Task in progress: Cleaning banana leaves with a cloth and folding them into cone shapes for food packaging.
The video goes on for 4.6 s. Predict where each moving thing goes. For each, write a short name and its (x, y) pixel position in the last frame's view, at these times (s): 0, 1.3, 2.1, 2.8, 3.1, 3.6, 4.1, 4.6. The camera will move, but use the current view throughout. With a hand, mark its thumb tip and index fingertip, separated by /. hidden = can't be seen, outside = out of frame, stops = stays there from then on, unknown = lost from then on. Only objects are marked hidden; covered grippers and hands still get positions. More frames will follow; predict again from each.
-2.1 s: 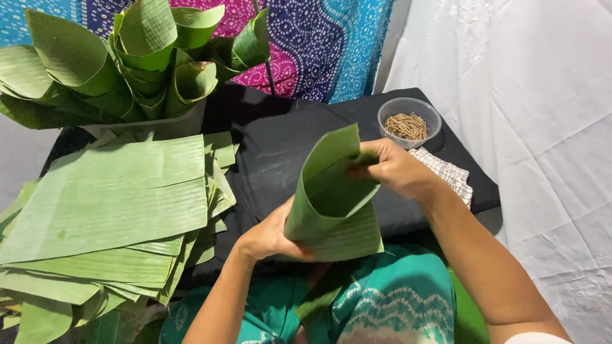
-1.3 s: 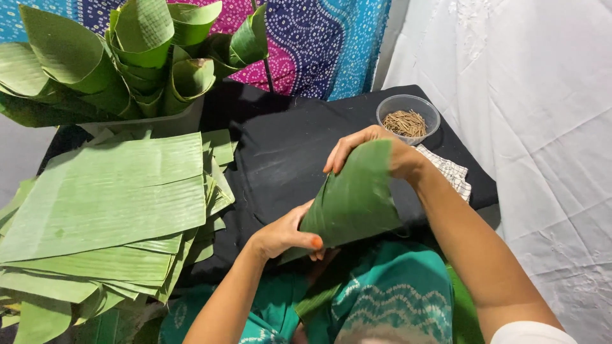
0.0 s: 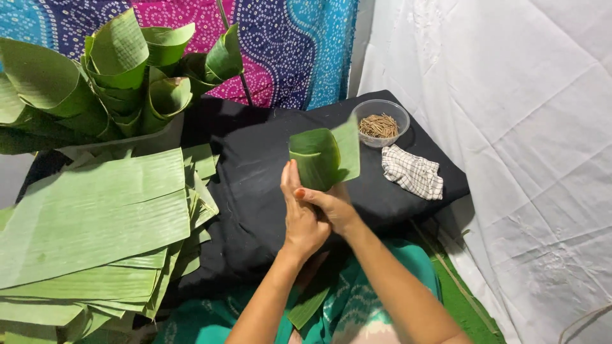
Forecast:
long banana leaf piece: (320, 161) (295, 179) (297, 175) (312, 138) (311, 142) (380, 170) (297, 214) (295, 200)
narrow banana leaf piece: hidden hidden hidden (267, 211) (267, 220) (262, 184) (272, 252) (315, 281)
left hand: (324, 201)/(292, 159) (281, 155)/(287, 156) (282, 153)/(295, 163) (268, 187)/(279, 171) (275, 176)/(279, 164) (258, 182)/(259, 169) (261, 202)/(250, 197) (292, 220)/(282, 203)
right hand: (294, 191)/(305, 162) (332, 198)/(316, 165) (314, 203)/(313, 153) (380, 160)/(358, 149) (342, 188)/(347, 167) (393, 134)/(403, 124) (283, 174)/(295, 166) (311, 225)/(330, 183)

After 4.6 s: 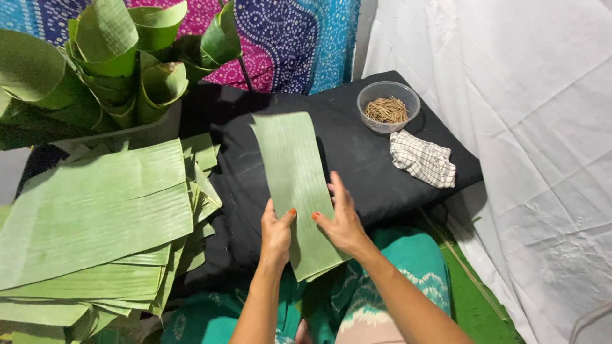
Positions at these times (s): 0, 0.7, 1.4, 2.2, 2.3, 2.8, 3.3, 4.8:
long banana leaf piece: (298, 191) (107, 176) (101, 159) stops
narrow banana leaf piece: (320, 273) (8, 184) hidden hidden hidden hidden hidden hidden
tapered banana leaf strip: (143, 257) (143, 257) (143, 257) (143, 257) (143, 257) (114, 252) (34, 287) (76, 187)
left hand: (297, 211)/(286, 194) (154, 197)/(127, 199) (146, 182)/(129, 170) (77, 276)/(51, 270) (71, 282)/(36, 277) (98, 279)/(91, 273) (29, 297)/(6, 308) (53, 226)/(50, 215)
right hand: (316, 216)/(335, 172) (319, 213)/(319, 201) (296, 217)/(295, 206) (184, 258)/(179, 258) (173, 271)/(160, 267) (150, 241)/(143, 244) (139, 266)/(124, 273) (141, 272)/(138, 278)

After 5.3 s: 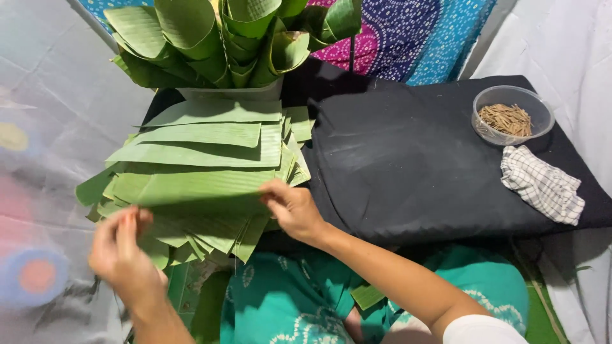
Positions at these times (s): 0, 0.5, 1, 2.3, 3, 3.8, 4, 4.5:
square banana leaf: (196, 193) (164, 202) (192, 153) (213, 163) (276, 159) (409, 175) (410, 172) (405, 169)
large square banana leaf: hidden (139, 235) (180, 209) (184, 173) stops
white checkered cloth: (541, 184) (541, 184) (541, 184) (541, 184) (541, 184) (541, 184) (533, 182) (408, 153)
left hand: (130, 219)/(132, 211) (93, 217)/(111, 186) (160, 188)/(149, 185) (201, 198)/(175, 194) (227, 181)/(220, 173) (343, 166)/(343, 161) (345, 164)/(345, 158) (336, 163)/(341, 154)
right hand: (271, 204)/(259, 195) (248, 230)/(233, 227) (253, 194)/(249, 200) (271, 173)/(268, 164) (316, 152)/(319, 148) (463, 169)/(465, 167) (488, 176)/(495, 165) (392, 169)/(393, 154)

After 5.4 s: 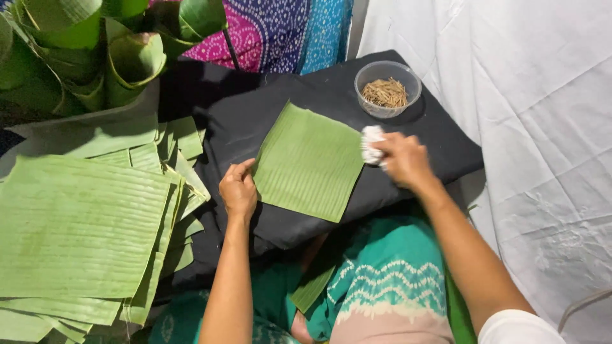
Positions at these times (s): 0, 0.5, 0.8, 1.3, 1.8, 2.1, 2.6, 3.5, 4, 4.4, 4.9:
square banana leaf: (308, 162) (309, 165) (313, 167) (316, 174) (315, 176) (322, 172) (293, 84) (310, 145) (310, 143) (304, 145) (310, 149)
white checkered cloth: (376, 146) (434, 148) (434, 148) (434, 148) (434, 148) (429, 135) (450, 94) (261, 170) (256, 155) (314, 160) (332, 192)
left hand: (246, 173)/(255, 162) (256, 175)/(260, 164) (254, 177)/(261, 166) (251, 182)/(264, 170) (255, 177)/(266, 170) (257, 175)/(266, 167) (294, 159)/(307, 153) (306, 204)/(313, 202) (306, 204)/(315, 196) (305, 202)/(313, 193) (303, 205)/(312, 190)
right hand: (389, 161)/(373, 149) (350, 170)/(348, 147) (343, 174)/(349, 149) (343, 173)/(352, 158) (344, 173)/(350, 155) (426, 153)/(418, 133) (450, 112)/(459, 77) (288, 175)/(259, 175) (277, 163)/(248, 161) (331, 173)/(304, 167) (353, 199)/(325, 199)

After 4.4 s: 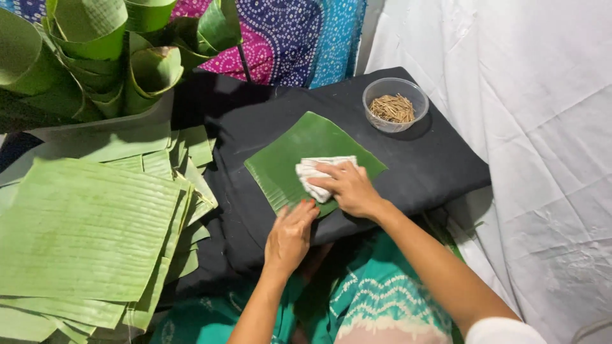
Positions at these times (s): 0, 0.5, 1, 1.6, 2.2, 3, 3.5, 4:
square banana leaf: (311, 161) (316, 165) (319, 167) (321, 175) (310, 183) (313, 193) (315, 189) (310, 188)
white checkered cloth: (320, 176) (335, 208) (429, 161) (431, 158) (439, 168) stops
left hand: (310, 218)/(318, 208) (308, 220)/(317, 205) (312, 219)/(320, 207) (259, 196)/(261, 184) (264, 194)/(255, 174) (257, 199)/(272, 184) (266, 184)/(267, 181) (266, 175)/(275, 156)
right hand: (337, 188)/(310, 182) (358, 216)/(330, 214) (429, 180)/(411, 163) (434, 176)/(416, 159) (316, 208)/(312, 183) (336, 136)/(329, 141) (323, 161)/(324, 159) (318, 169)/(318, 163)

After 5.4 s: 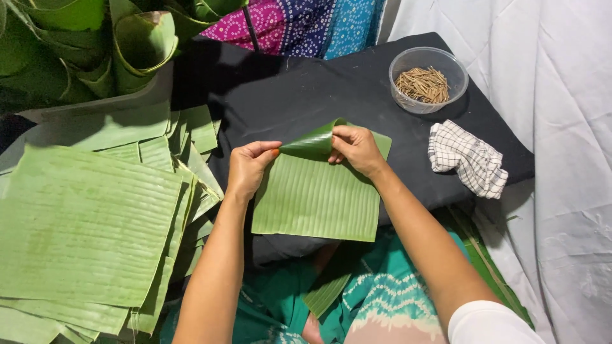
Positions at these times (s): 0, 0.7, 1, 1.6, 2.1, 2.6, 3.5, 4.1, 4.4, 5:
square banana leaf: (319, 186) (317, 188) (316, 188) (316, 190) (316, 194) (316, 183) (318, 166) (320, 162) (320, 161) (322, 181)
left hand: (277, 153)/(278, 143) (274, 150)/(278, 140) (278, 158)/(280, 142) (267, 145)/(276, 145) (275, 154)/(279, 152) (277, 156)/(276, 142) (271, 152)/(270, 128) (270, 152)/(270, 142) (269, 152)/(270, 142) (270, 160)/(277, 152)
right hand: (330, 139)/(325, 138) (326, 161)/(319, 146) (324, 151)/(319, 141) (326, 151)/(319, 153) (324, 156)/(316, 161) (342, 128)/(342, 118) (347, 139)/(353, 121) (351, 122)/(379, 92) (332, 137)/(346, 117) (331, 164)/(333, 144)

